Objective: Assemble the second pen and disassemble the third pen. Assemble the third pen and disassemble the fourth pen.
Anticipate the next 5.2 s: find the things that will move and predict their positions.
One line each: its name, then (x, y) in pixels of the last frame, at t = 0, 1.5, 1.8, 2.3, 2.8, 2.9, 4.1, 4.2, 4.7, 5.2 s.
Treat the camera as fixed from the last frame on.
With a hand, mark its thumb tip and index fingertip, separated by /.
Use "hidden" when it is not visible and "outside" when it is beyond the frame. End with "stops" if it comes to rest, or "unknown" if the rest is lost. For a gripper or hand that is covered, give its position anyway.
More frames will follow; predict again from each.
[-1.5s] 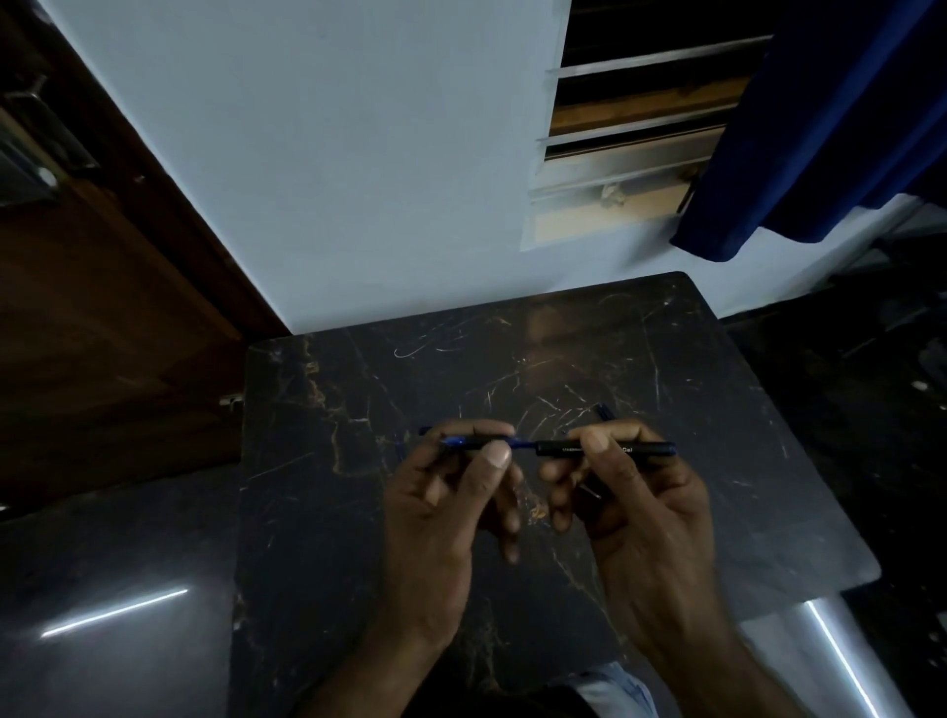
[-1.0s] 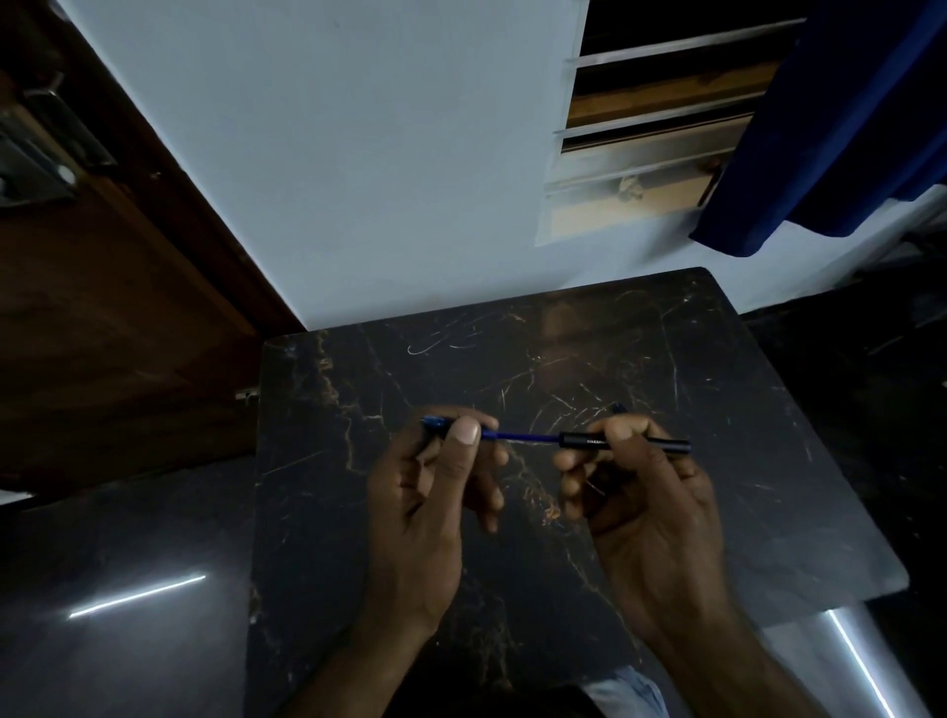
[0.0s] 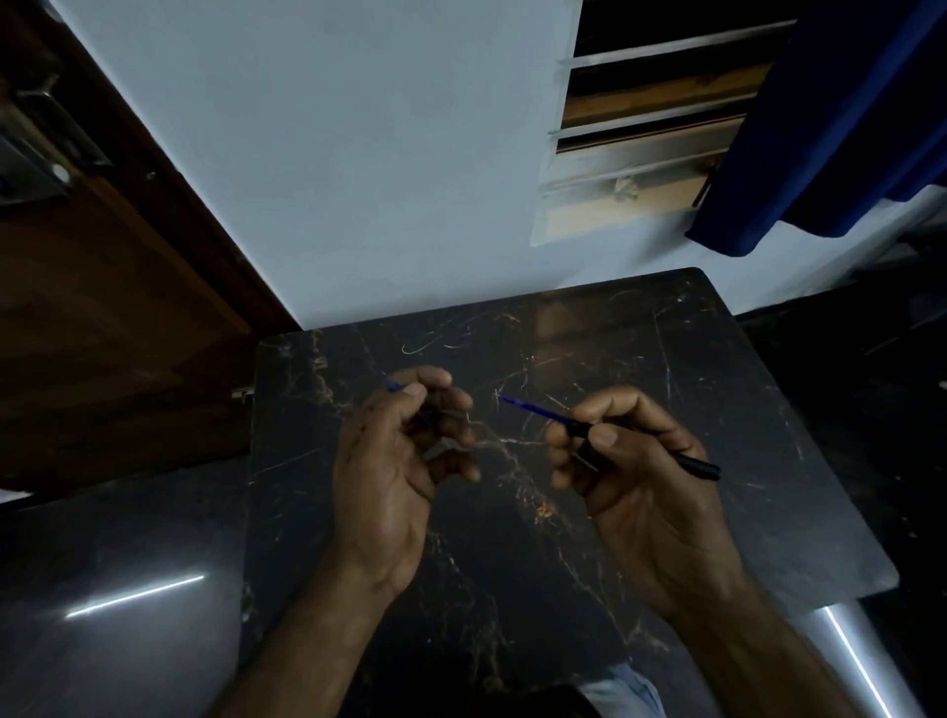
black pen barrel: (644, 449) (683, 461) (687, 462) (704, 486) (696, 485) (694, 486) (627, 452) (631, 454) (659, 483) (657, 480)
blue-tipped pen grip section: (398, 391) (437, 434) (452, 457) (447, 451) (448, 455) stops
blue ink refill: (540, 412) (535, 390) (542, 389) (560, 410) (553, 413) (551, 416) (470, 409) (451, 414) (449, 444) (459, 436)
left hand: (423, 395)/(460, 384) (440, 430)/(482, 411) (442, 453)/(470, 450) (453, 454)/(451, 442) (457, 458)/(451, 447) (457, 460)/(451, 446) (415, 408)/(414, 400) (406, 420)/(408, 413) (412, 441)/(415, 440) (424, 445)/(423, 444)
right hand: (591, 436)/(577, 424) (621, 433)/(604, 418) (622, 431)/(608, 415) (643, 455)/(625, 439) (637, 454)/(617, 442) (636, 455)/(614, 443) (581, 424)/(559, 422) (587, 429)/(564, 426) (616, 455)/(587, 461) (620, 459)/(591, 469)

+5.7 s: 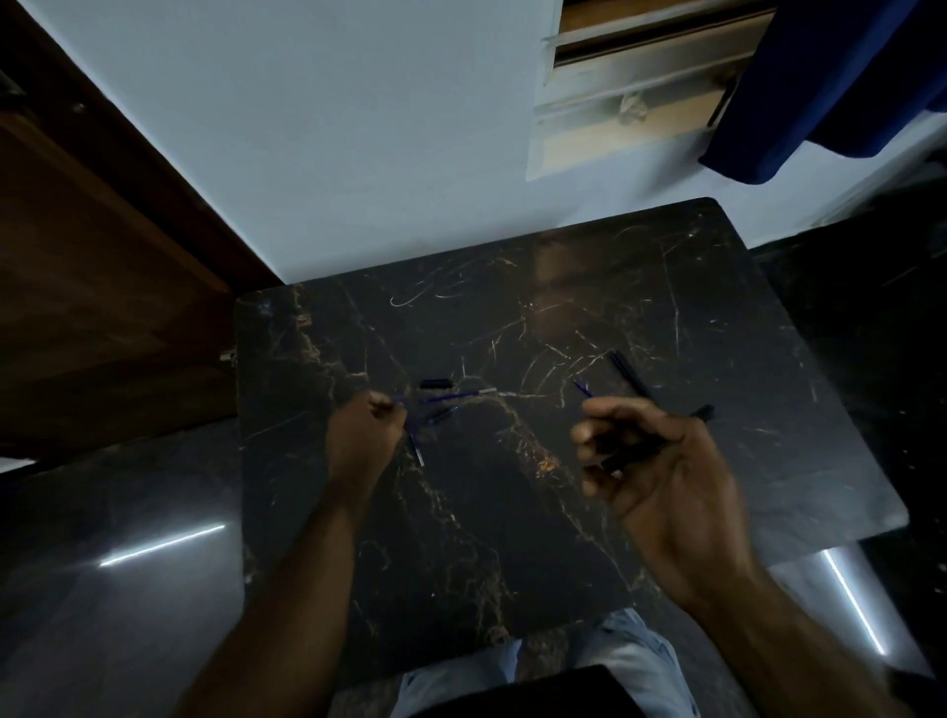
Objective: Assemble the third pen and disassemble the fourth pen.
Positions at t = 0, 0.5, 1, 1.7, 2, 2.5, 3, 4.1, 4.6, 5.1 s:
black pen barrel: (658, 438) (651, 436) (676, 418) (677, 400) (648, 373) (614, 361) (670, 376) (764, 358) (721, 375) (664, 397)
blue-tipped pen grip section: (438, 415) (438, 415) (438, 415) hidden hidden hidden hidden (496, 302) (472, 345) (445, 394)
blue ink refill: (414, 446) (403, 435) (388, 365) (481, 386) (509, 369) (511, 359) (588, 363) (621, 327) hidden hidden
left hand: (398, 405)/(391, 411) (406, 424)/(393, 430) (391, 365)/(404, 368) (498, 379)/(504, 379) (433, 324)/(520, 332) (465, 327)/(545, 324) (444, 384)/(448, 374) (523, 334)/(521, 296) unknown
right hand: (646, 414)/(584, 413) (650, 395)/(591, 426) (696, 406)/(620, 403) (645, 414)/(603, 378) (616, 383)/(599, 361) (572, 349)/(543, 340) (649, 361)/(624, 370) (720, 344)/(694, 346) unknown

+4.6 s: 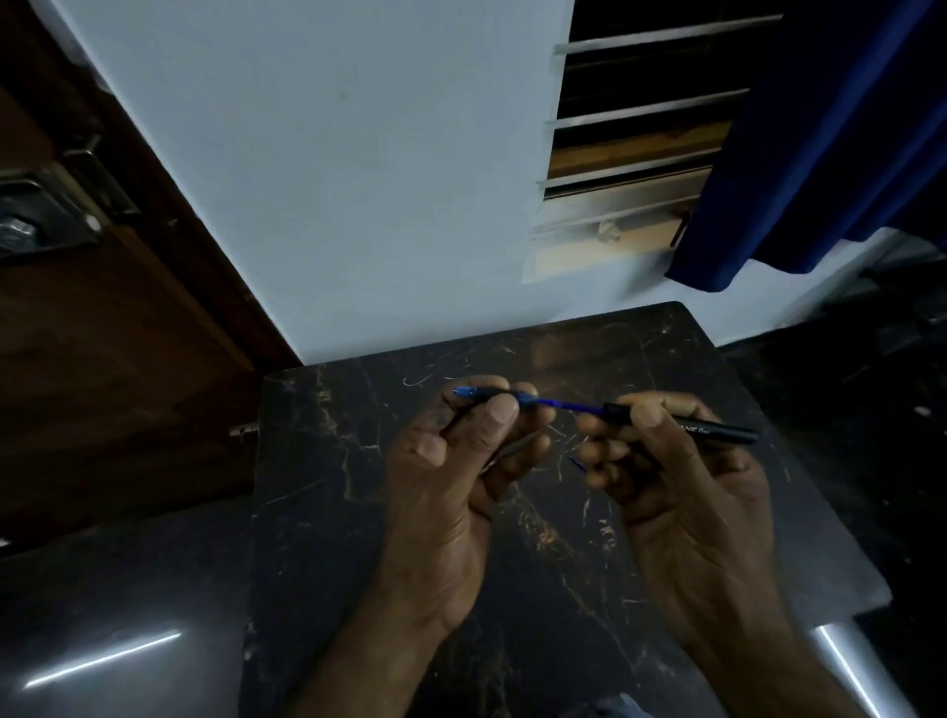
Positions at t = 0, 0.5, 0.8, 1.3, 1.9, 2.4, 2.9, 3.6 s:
black pen barrel: (671, 414) (633, 422) (622, 407) (628, 377) (660, 372) (710, 381) (698, 423) (551, 416)
blue-tipped pen grip section: (507, 393) (495, 421) (490, 414) (530, 383) (562, 381) (611, 396) (592, 439) (461, 436)

